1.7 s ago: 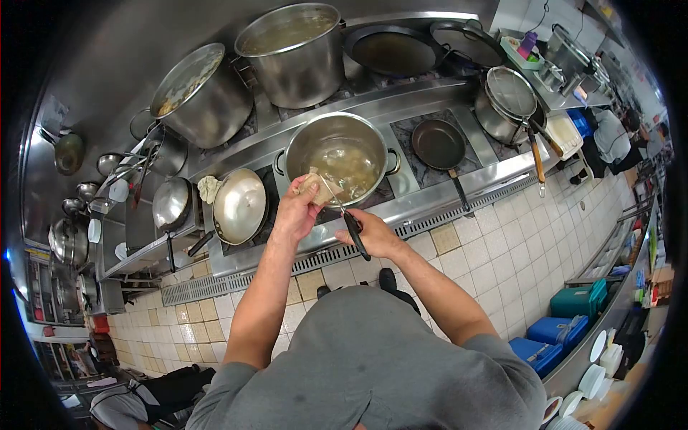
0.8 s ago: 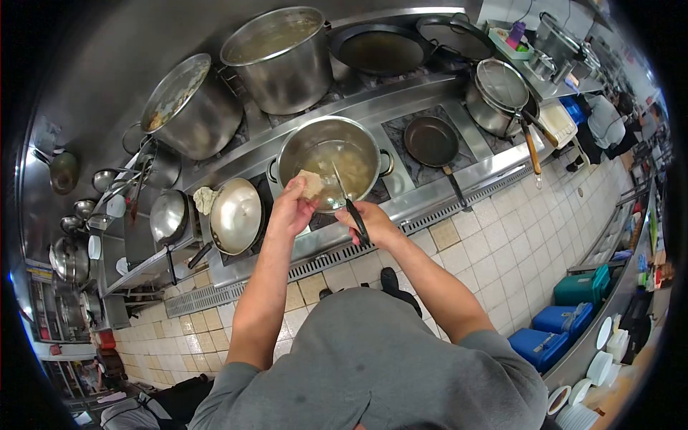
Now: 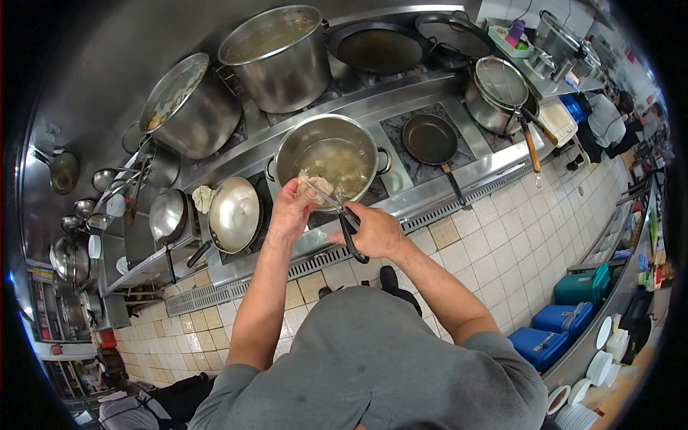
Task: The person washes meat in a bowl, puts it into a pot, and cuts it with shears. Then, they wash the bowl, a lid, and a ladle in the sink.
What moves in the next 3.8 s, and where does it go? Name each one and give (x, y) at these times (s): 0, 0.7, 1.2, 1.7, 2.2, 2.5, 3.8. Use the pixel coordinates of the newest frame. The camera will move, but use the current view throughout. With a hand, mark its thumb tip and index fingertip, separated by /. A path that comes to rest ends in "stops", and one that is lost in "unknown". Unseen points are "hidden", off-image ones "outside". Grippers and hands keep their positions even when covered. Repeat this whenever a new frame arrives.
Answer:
black-handled kitchen shears: (342, 213) (342, 209) (342, 206) (339, 200) (337, 201) (339, 195) (342, 212)
right hand: (333, 239)/(347, 205) (333, 230)/(345, 213) (333, 222)/(342, 211) (330, 214)/(339, 211) (328, 210)/(338, 217) (329, 197)/(340, 208) (337, 234)/(349, 215)

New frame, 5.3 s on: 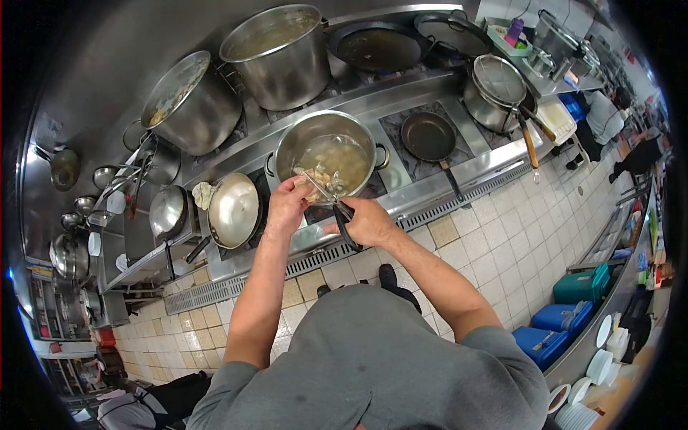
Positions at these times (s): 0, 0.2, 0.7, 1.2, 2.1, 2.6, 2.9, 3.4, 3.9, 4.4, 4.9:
black-handled kitchen shears: (337, 207) (338, 206) (340, 200) (347, 188) (336, 207) (339, 205) (337, 202) (333, 193) (346, 172) (341, 196) (335, 196)
piece of pale meat: (310, 184) (308, 179) (315, 176) (315, 178) (309, 177) (312, 175) (317, 184) (317, 175) (310, 163) stops
left hand: (310, 181)/(312, 172) (306, 177)/(309, 171) (313, 177)/(317, 173) (316, 177)/(316, 167) (307, 180)/(300, 173) (309, 175)/(308, 172) (315, 182)/(317, 179) (312, 174)/(313, 177) (307, 162)/(309, 158) (298, 166)/(297, 153) (305, 168)/(310, 164)
right hand: (328, 228)/(340, 204) (330, 229)/(341, 207) (332, 220)/(347, 205) (332, 198)/(347, 202) (326, 227)/(338, 201) (331, 226)/(343, 201) (331, 223)/(346, 203) (323, 210)/(339, 195) (331, 175)/(347, 186) (331, 216)/(344, 188) (326, 218)/(341, 198)

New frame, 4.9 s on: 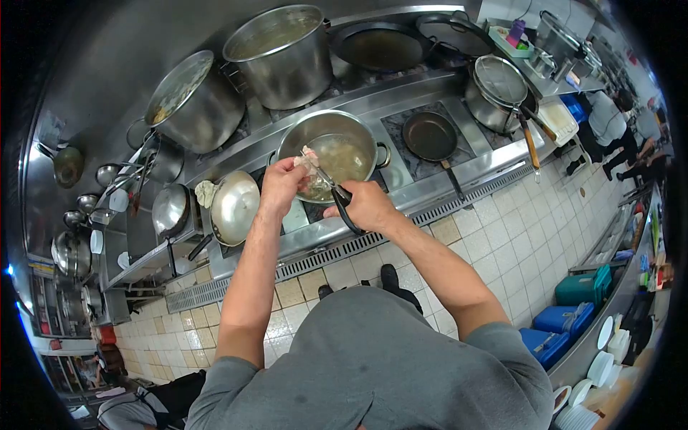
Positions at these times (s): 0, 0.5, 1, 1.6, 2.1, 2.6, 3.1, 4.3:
black-handled kitchen shears: (337, 192) (331, 177) (336, 188) (333, 194) (332, 187) (336, 187) (349, 172) (345, 195)
piece of pale meat: (307, 162) (318, 174) (296, 161) (308, 165) (315, 168) (313, 172) (304, 159) (304, 164)
left hand: (306, 165)/(312, 161) (318, 171)/(322, 170) (294, 161)/(294, 151) (308, 161)/(312, 160) (315, 166)/(318, 164) (316, 167)/(319, 166) (305, 159)/(307, 152) (302, 165)/(297, 155)
right hand: (327, 214)/(342, 194) (322, 194)/(338, 187) (326, 208)/(339, 187) (326, 216)/(339, 198) (321, 206)/(340, 194) (324, 198)/(340, 202) (335, 177)/(347, 189) (334, 218)/(349, 184)

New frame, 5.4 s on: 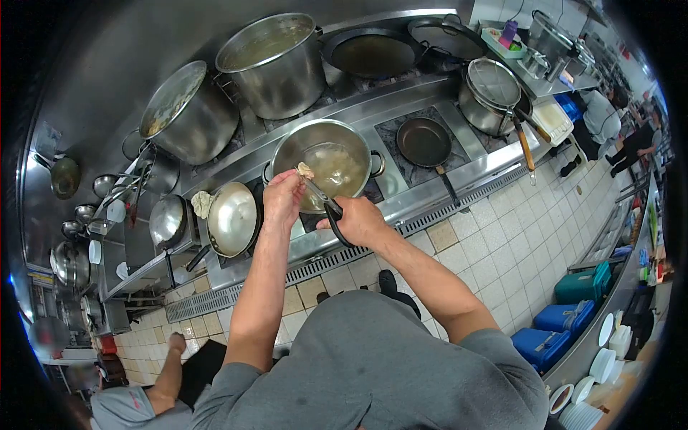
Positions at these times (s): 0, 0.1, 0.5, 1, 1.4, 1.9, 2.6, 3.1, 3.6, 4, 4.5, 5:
black-handled kitchen shears: (328, 204) (327, 202) (327, 190) (348, 174) (426, 227) (250, 405) outside hidden hidden hidden hidden hidden
left hand: (298, 171)/(297, 168) (298, 170)/(297, 166) (308, 165)/(306, 162) (319, 166)/(317, 167) (285, 241)/(293, 240) (249, 403)/(250, 395) outside outside (168, 392)/(171, 393) (136, 370)/(139, 371) (147, 391)/(150, 391) (120, 378)/(123, 380)
right hand: (320, 225)/(337, 206) (319, 220)/(335, 203) (318, 206)/(333, 199) (338, 176)/(344, 188) (406, 241)/(405, 221) (255, 410)/(244, 404) (295, 318)/(300, 316) (207, 332)/(210, 330) (183, 332)/(185, 328) (137, 343)/(139, 341) (120, 347)/(121, 345) (134, 339)/(136, 338)

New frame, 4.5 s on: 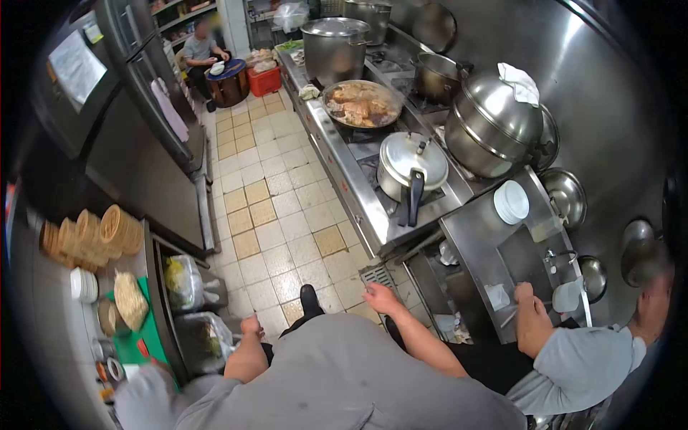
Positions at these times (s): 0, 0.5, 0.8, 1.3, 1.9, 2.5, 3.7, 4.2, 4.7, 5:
left hand: (252, 310)/(256, 316) (237, 198)/(236, 202) (210, 199)/(211, 201) (229, 127)/(230, 130) (267, 154)/(265, 155) (288, 159)/(288, 158) (333, 224)/(325, 221) (383, 286)/(373, 286) (486, 300)/(479, 299) (532, 318)/(532, 315)
right hand: (366, 295)/(368, 288) (373, 296)/(376, 300) (335, 165)/(339, 170) (302, 140)/(310, 150) (336, 102)/(339, 106) (399, 121)/(400, 122) (404, 363)/(402, 363) (449, 406)/(443, 410) (548, 411)/(547, 412) (570, 422)/(574, 423)

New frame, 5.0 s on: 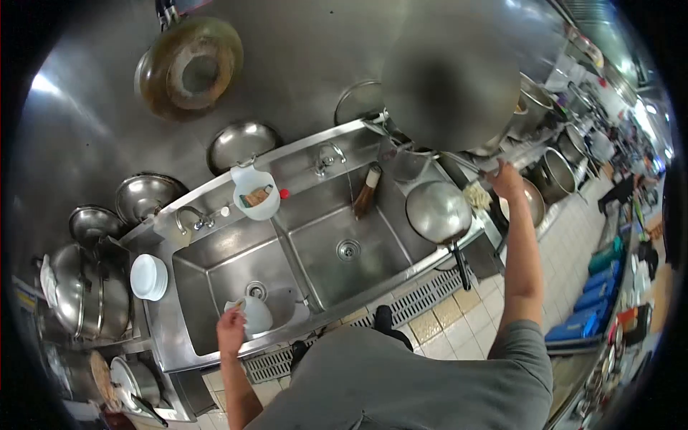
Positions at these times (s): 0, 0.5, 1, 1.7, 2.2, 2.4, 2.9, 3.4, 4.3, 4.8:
long steel ladle with wooden handle: (462, 161) (470, 152) (479, 276) (380, 219) (349, 197) (358, 187) (334, 240) (331, 270) (362, 285) (347, 237)
chrome faucet handle: (321, 164) (321, 164) (314, 160) (325, 159) (325, 159) (325, 159) (332, 155) (334, 153) (319, 178) (319, 178)
left hand: (243, 314)/(243, 309) (334, 246)/(329, 235) (334, 172)/(329, 157) (353, 170)/(354, 168) (344, 188)/(346, 190) (348, 171)/(354, 169) (309, 248)/(316, 249) (301, 302)/(314, 294) (312, 364)/(307, 355) outside
right hand: (488, 175)/(494, 163) (488, 214)/(494, 215) (514, 323)/(519, 323) (394, 221)/(391, 225) (346, 171)/(341, 175) (354, 164)/(351, 164) (332, 160)/(329, 158) (328, 162)/(328, 172) (372, 295)/(369, 295) (369, 270)/(374, 267)

